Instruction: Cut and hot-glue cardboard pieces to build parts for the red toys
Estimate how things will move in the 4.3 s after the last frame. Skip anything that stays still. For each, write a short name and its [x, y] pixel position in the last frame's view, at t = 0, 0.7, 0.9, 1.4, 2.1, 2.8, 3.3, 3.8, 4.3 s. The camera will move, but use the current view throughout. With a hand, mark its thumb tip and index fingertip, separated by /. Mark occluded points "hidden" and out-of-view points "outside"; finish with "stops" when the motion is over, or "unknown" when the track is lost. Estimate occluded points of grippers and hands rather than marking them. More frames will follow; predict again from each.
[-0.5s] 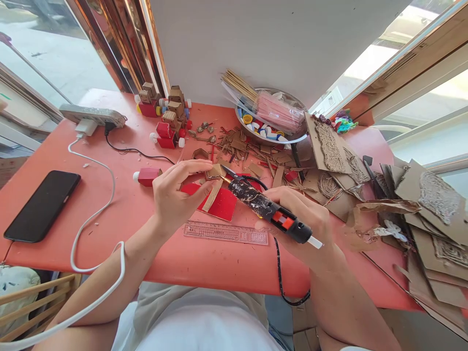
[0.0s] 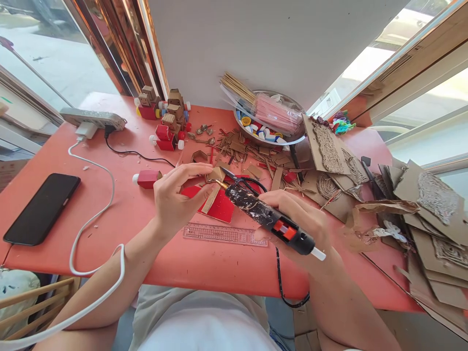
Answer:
small brown and red cardboard piece: [215, 175] [216, 176] [214, 174] [216, 177] [211, 174] [215, 177] [233, 197] [239, 204] [237, 199]
black hot glue gun: [267, 216] [263, 212] [268, 209] [259, 213] [281, 201] [277, 191] [261, 179] [262, 180] [296, 176]
left hand: [215, 181]/[213, 174] [214, 181]/[212, 174] [215, 181]/[211, 172] [216, 183]/[214, 174] [216, 179]/[204, 167] [221, 184]/[208, 171] [230, 199]/[230, 199] [231, 207]/[239, 211] [229, 208]/[236, 212]
right hand: [251, 231]/[252, 212] [246, 223]/[254, 216] [253, 223]/[257, 213] [250, 232]/[250, 216] [271, 223]/[271, 221] [268, 208]/[256, 208] [247, 188]/[240, 196] [240, 195]/[240, 196] [297, 187]/[267, 197]

